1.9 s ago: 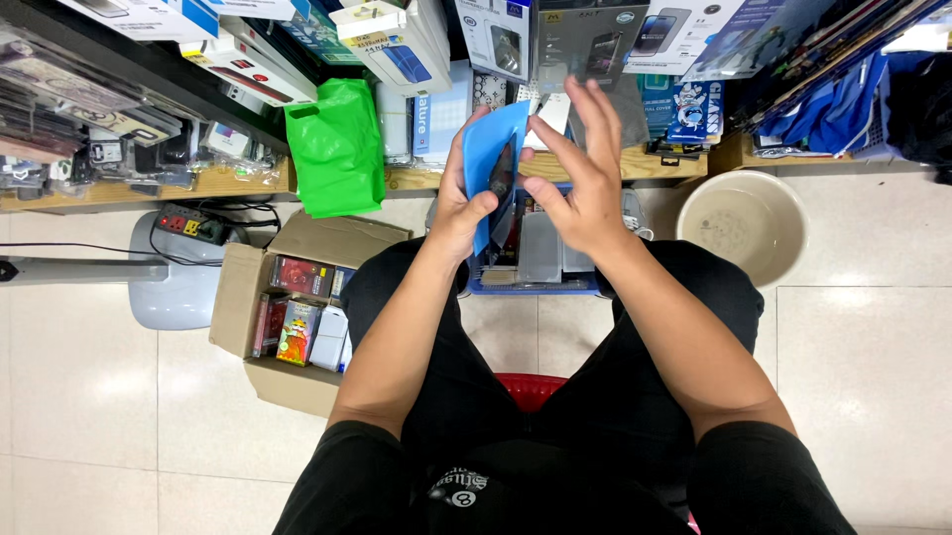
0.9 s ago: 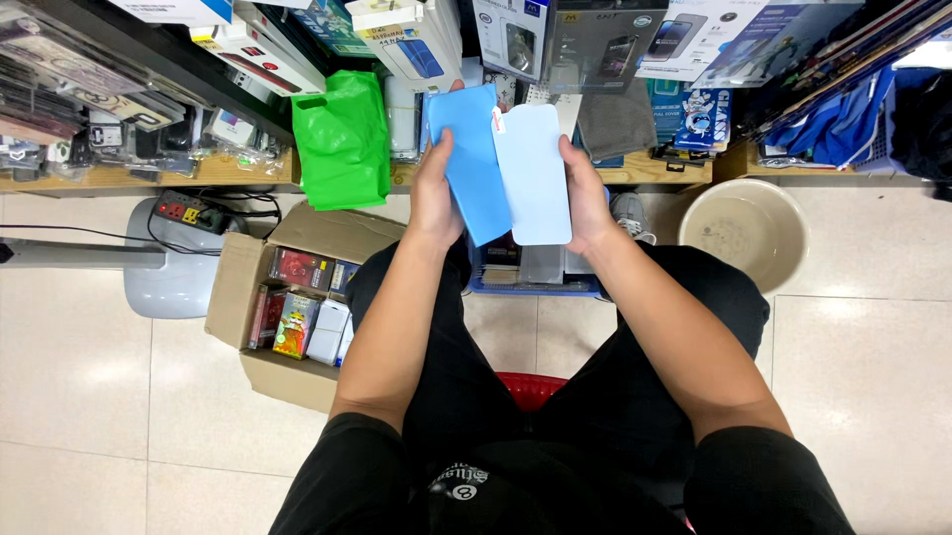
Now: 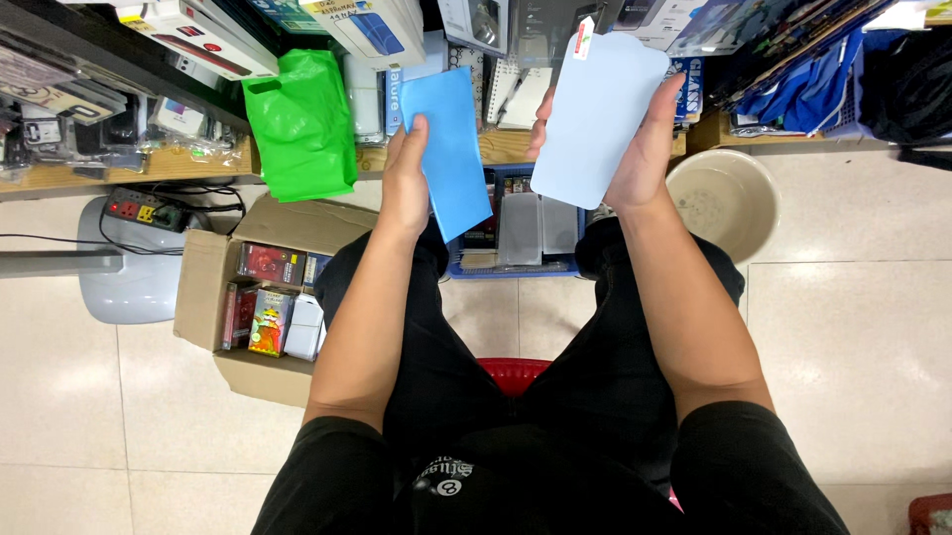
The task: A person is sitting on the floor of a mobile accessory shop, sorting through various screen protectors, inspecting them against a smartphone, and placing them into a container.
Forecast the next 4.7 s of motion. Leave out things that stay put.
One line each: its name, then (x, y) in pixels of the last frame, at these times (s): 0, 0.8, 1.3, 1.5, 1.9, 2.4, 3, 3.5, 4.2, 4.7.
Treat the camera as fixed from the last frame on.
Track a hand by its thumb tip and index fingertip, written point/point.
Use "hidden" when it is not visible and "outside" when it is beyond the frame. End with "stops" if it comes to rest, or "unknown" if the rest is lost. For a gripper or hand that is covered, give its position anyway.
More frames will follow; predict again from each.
blue paper sleeve: (448, 152) (478, 160) (492, 164) (491, 164) (491, 134) (516, 150) (507, 183) (499, 174) (563, 210) (564, 190)
screen protector with pale blue backing: (598, 119) (601, 116) (601, 115) (595, 110) (639, 70) (589, 90) (525, 126) hidden hidden hidden
left hand: (413, 120)/(425, 105) (450, 131)/(472, 128) (468, 134)/(471, 157) (473, 135)/(468, 156) (482, 146)/(482, 132) (514, 161)/(515, 148) (509, 152)/(507, 161) (499, 136)/(502, 131) (506, 154)/(501, 133) (513, 156)/(512, 135)
right hand: (682, 85)/(553, 86) (684, 72)/(565, 39) (680, 69)/(565, 74) (667, 56)/(561, 67) (712, 51)/(633, 25) (595, 93)/(665, 25) (542, 131)/(526, 103) (526, 139)/(527, 94) (582, 205)/(580, 203) (540, 229)/(552, 214)

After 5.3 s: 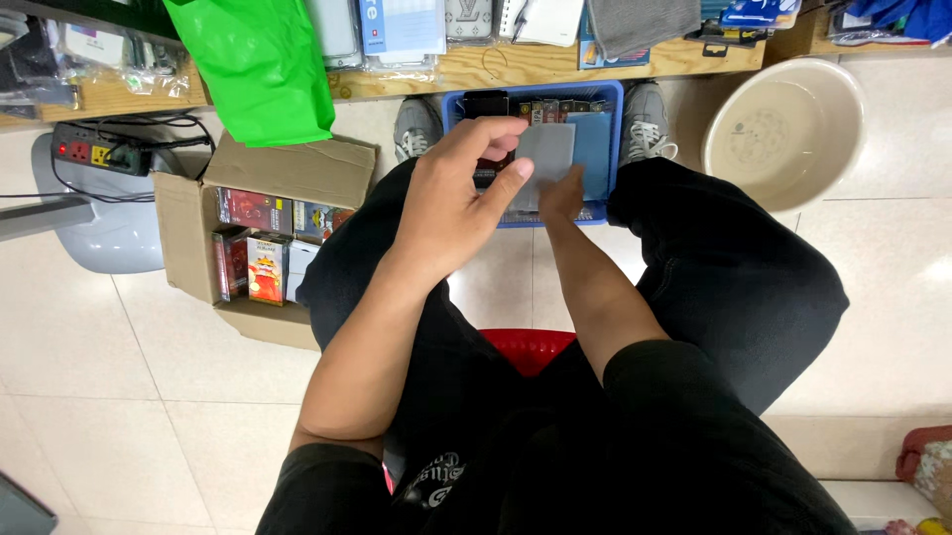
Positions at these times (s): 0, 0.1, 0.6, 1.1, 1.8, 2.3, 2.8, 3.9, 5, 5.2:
grey translucent sleeve: (544, 160) (545, 162) (539, 153) (542, 155) (539, 167) (540, 164) (539, 168) (555, 149) (503, 250) (503, 250)
left hand: (529, 159)/(525, 126) (525, 161)/(520, 129) (520, 164)/(518, 131) (542, 167)/(539, 129) (522, 165)/(520, 132) (521, 162)/(514, 127) (531, 162)/(524, 125) (537, 171)/(529, 132) (446, 137)/(446, 93) (448, 147)/(453, 133)
right hand: (538, 180)/(563, 170) (548, 177)/(567, 173) (513, 162)/(559, 152) (534, 177)/(551, 166) (536, 192)/(537, 198) (532, 193)/(533, 204) (569, 228)/(570, 243) (561, 180)/(562, 196) (515, 169)/(549, 118) (489, 194)/(486, 171)

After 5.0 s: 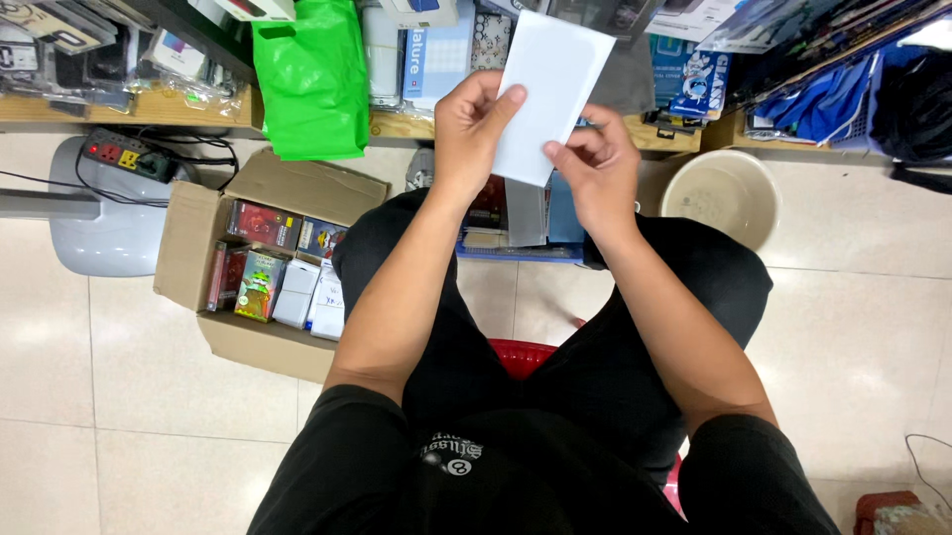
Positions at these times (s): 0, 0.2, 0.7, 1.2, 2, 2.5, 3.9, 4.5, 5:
white paper sleeve: (546, 98) (551, 101) (549, 98) (484, 106) (566, 191) (584, 206) (560, 187) (546, 167) (520, 151)
black screen protector with eagle logo: hidden hidden (552, 16) (467, 5) (608, 123) (639, 131) (584, 173) (563, 154) (526, 133)
left hand: (518, 92)/(517, 72) (520, 96)/(520, 96) (529, 108)/(522, 108) (455, 92)/(507, 44) (551, 161)/(610, 169) (578, 187)/(627, 198) (557, 153)/(616, 162) (524, 132)/(593, 154) (493, 115)/(567, 123)
right hand: (551, 141)/(579, 106) (533, 153)/(527, 144) (536, 155)/(538, 133) (506, 208)/(532, 152) (667, 112)/(635, 87) (689, 98)/(662, 90) (719, 85)/(621, 76) (626, 154)/(639, 73) (535, 221)/(522, 146)

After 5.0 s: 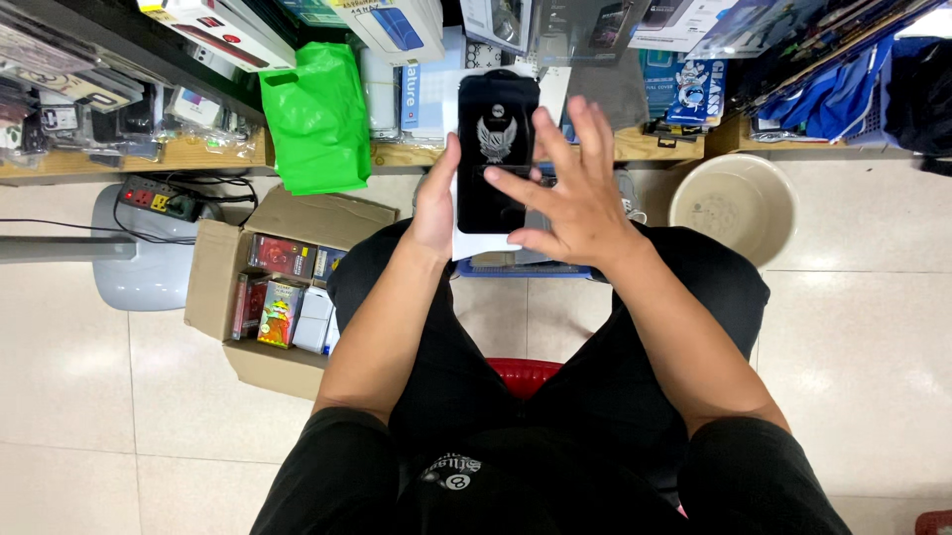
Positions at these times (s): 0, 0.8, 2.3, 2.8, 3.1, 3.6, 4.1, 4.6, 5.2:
white paper sleeve: (491, 171) (504, 185) (516, 185) (514, 182) (510, 183) (511, 172) (497, 175) (509, 170) (479, 159)
black screen protector with eagle logo: (495, 153) (522, 173) (527, 173) (529, 171) (524, 169) (536, 170) (524, 163) (537, 157) (500, 144)
left hand: (460, 139)/(536, 140) (498, 161)/(540, 149) (490, 156)/(561, 173) (491, 160)/(534, 147) (486, 153)/(550, 155) (506, 163)/(546, 159) (500, 141)/(546, 135) (530, 165)/(548, 140) (488, 131)/(516, 133)
right hand: (508, 239)/(489, 167) (522, 218)/(508, 134) (569, 180)/(575, 94) (536, 191)/(530, 106) (557, 175)/(558, 88) (541, 185)/(546, 99) (522, 196)/(499, 126) (552, 181)/(533, 99) (509, 230)/(477, 153)

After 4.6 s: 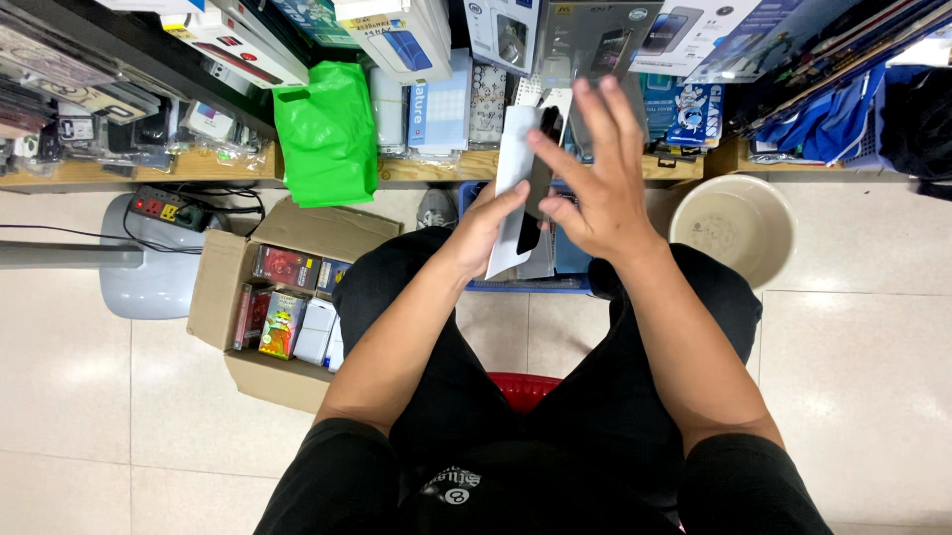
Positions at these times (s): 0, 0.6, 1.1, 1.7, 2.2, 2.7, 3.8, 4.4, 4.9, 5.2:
white paper sleeve: (512, 190) (483, 179) (464, 175) (457, 171) (510, 205) (495, 196) (462, 166) (494, 191) (476, 183) (512, 198)
black screen protector with eagle logo: (538, 178) (503, 165) (465, 156) (450, 151) (517, 193) (499, 188) (471, 166) (510, 196) (488, 185) (524, 210)
left hand: (532, 186)/(550, 161) (492, 153)/(519, 155) (420, 128)/(499, 141) (405, 128)/(491, 129) (483, 156)/(549, 162) (473, 146)/(522, 156) (420, 134)/(493, 115) (481, 158)/(526, 154) (442, 139)/(518, 149) (495, 168)/(538, 156)
right hand: (553, 202)/(535, 124) (511, 248)/(481, 174) (486, 298)/(456, 240) (526, 272)/(495, 210) (580, 186)/(552, 113) (541, 219)/(519, 138) (533, 203)/(532, 204) (504, 251)/(481, 185) (488, 286)/(456, 234) (534, 227)/(511, 152)

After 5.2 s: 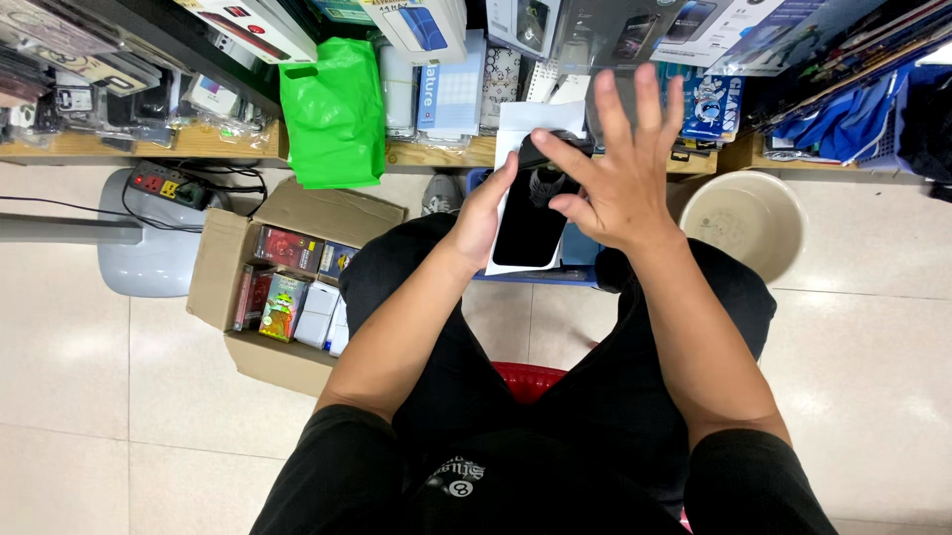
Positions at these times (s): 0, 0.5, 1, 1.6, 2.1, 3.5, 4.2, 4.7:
white paper sleeve: (528, 186) (519, 152) (496, 158) (499, 157) (508, 166) (515, 172) (560, 167) (560, 241)
black screen protector with eagle logo: (540, 199) (547, 153) (624, 150) (668, 159) (671, 156) (657, 140) (599, 144) (608, 184)
left hand: (513, 155)/(557, 143) (536, 161)/(537, 126) (495, 138)/(525, 112) (491, 133)/(521, 114) (502, 136)/(529, 124) (501, 144)/(534, 133) (570, 186)/(569, 131) (565, 196)/(616, 211)
right hand: (551, 217)/(531, 138) (532, 181)/(580, 93) (659, 134)/(651, 58) (747, 114)/(710, 64) (744, 103)/(719, 60) (729, 88)/(687, 45) (602, 129)/(626, 77) (706, 104)/(637, 57)

